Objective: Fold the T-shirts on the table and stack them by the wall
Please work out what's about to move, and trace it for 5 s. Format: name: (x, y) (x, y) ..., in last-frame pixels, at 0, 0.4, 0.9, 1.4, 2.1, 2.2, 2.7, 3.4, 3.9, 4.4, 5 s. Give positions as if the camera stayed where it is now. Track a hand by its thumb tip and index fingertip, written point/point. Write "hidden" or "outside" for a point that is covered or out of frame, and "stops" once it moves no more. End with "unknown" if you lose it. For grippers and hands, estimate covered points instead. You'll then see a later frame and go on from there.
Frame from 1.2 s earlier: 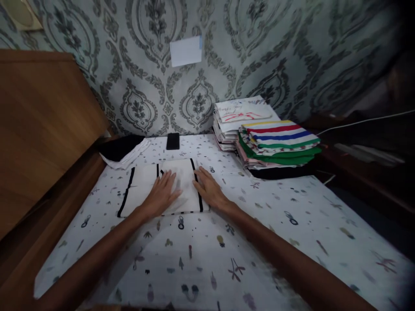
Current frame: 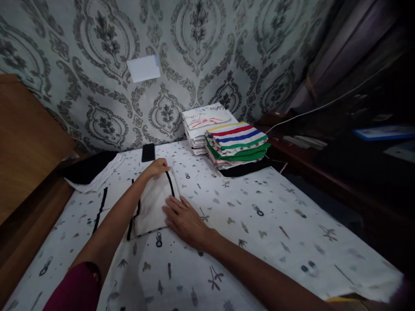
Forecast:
white T-shirt with black stripes: (141, 206) (139, 206) (142, 205) (142, 205) (117, 204) (111, 206) (102, 212) (107, 211) (112, 210) (106, 211) (100, 215)
left hand: (169, 168)/(166, 168) (169, 166)/(168, 167) (178, 212)/(176, 208) (150, 180)/(150, 173) (102, 184)/(123, 183) (85, 191)/(111, 190) (96, 205)/(100, 192) (94, 191)/(96, 183) (134, 175)/(130, 179) (121, 184)/(124, 181) (114, 245)/(126, 225)
right hand: (166, 220)/(162, 209) (167, 220)/(161, 210) (191, 185)/(186, 187) (170, 196)/(175, 187) (98, 198)/(98, 183) (89, 208)/(90, 193) (93, 225)/(85, 221) (83, 269)/(80, 246) (87, 266)/(82, 244) (105, 217)/(98, 216) (124, 210)/(121, 213)

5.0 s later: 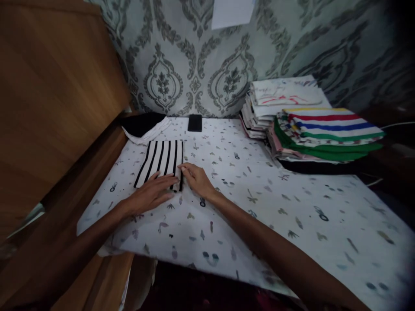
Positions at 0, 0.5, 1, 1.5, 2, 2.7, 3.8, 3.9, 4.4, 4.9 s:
white T-shirt with black stripes: (161, 164) (164, 166) (165, 165) (162, 167) (165, 163) (231, 139) (294, 84) (306, 78) (300, 84) (300, 84)
black sleeveless shirt: (143, 124) (143, 124) (143, 124) (143, 124) (143, 124) (143, 124) (143, 124) (143, 124) (146, 119) (160, 136)
left hand: (171, 191)/(179, 179) (163, 165)/(163, 157) (163, 166)/(161, 157) (168, 149)/(168, 142) (166, 143)/(163, 142) (206, 134)/(199, 122) unknown
right hand: (181, 166)/(175, 168) (149, 154)/(148, 152) (154, 140)/(152, 139) (177, 177)/(184, 171) (178, 175)/(178, 172) (264, 155)/(258, 140) (326, 74)/(328, 66) (304, 81)/(307, 69) (277, 103)/(268, 103) (232, 141)/(224, 130)

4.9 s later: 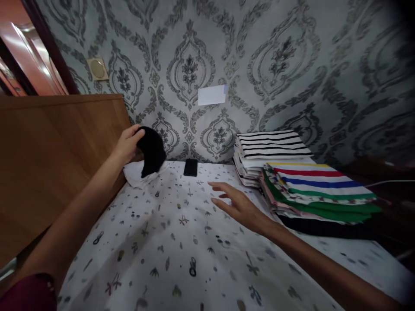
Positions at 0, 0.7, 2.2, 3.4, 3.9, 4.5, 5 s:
black sleeveless shirt: (154, 182) (192, 266) (190, 246) (195, 215) (194, 214) (192, 210) (196, 216)
right hand: (211, 200)/(206, 186) (272, 290)/(254, 277) (276, 253)/(275, 252) (254, 221)/(252, 214) (268, 248)/(265, 247) (257, 237)/(262, 243) (278, 264)/(268, 254)

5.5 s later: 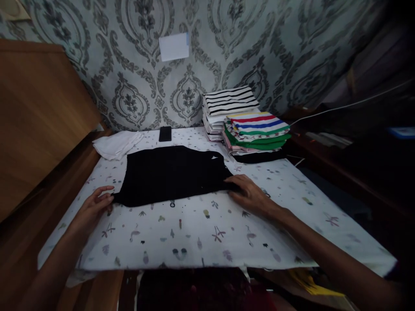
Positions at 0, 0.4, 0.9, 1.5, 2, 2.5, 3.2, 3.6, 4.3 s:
black sleeveless shirt: (172, 175) (171, 175) (173, 174) (173, 184) (175, 185) (175, 186) (172, 188) (171, 187) (168, 187)
left hand: (116, 197)/(114, 188) (110, 199)/(110, 192) (154, 194)/(154, 188) (135, 186)/(137, 184) (131, 173)/(129, 176) (144, 166)/(143, 158) (141, 163)/(135, 155) (159, 193)/(159, 178) (158, 193)/(159, 182)
right hand: (233, 191)/(224, 186) (239, 190)/(234, 192) (188, 191)/(182, 179) (213, 198)/(211, 199) (221, 175)/(217, 173) (222, 174)/(218, 172) (222, 174)/(219, 171) (221, 162)/(225, 160) (225, 155)/(220, 152)

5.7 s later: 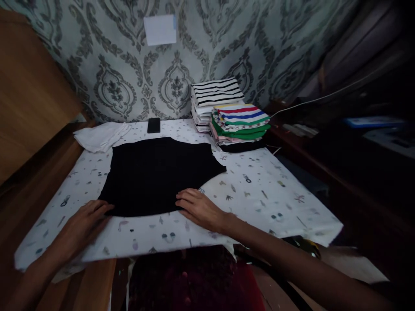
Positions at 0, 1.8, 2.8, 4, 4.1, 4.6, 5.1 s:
black sleeveless shirt: (159, 175) (163, 163) (165, 169) (164, 169) (164, 170) (163, 170) (169, 167)
left hand: (108, 215)/(116, 208) (111, 178)/(108, 176) (128, 146)/(128, 144) (121, 149)/(122, 150) (124, 151)/(123, 152) (118, 147)/(114, 151) (112, 151)/(107, 158)
right hand: (180, 210)/(175, 207) (201, 179)/(194, 174) (170, 139)/(168, 136) (179, 146)/(178, 145) (178, 147)/(179, 146) (183, 146)/(184, 146) (193, 144)/(191, 142)

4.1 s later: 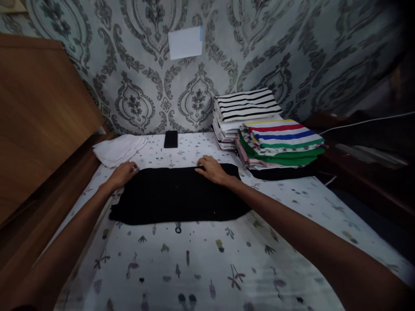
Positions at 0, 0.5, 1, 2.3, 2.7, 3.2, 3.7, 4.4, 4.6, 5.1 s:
black sleeveless shirt: (179, 194) (179, 194) (185, 193) (182, 193) (184, 191) (182, 192) (178, 195) (161, 194) stops
left hand: (137, 170)/(136, 171) (131, 166)/(127, 170) (125, 170)/(119, 177) (181, 176)/(182, 167) (178, 184)/(180, 171) (157, 201)/(158, 187) (186, 168)/(189, 170) (186, 179)/(181, 166) (182, 178)/(184, 169) (169, 170)/(169, 163)
right hand: (197, 168)/(197, 166) (202, 167)/(203, 167) (214, 166)/(211, 162) (225, 164)/(218, 160) (247, 187)/(243, 178) (247, 196)/(253, 202) (248, 187)/(254, 187) (176, 207)/(168, 206) (182, 209)/(172, 200) (173, 213)/(171, 208)

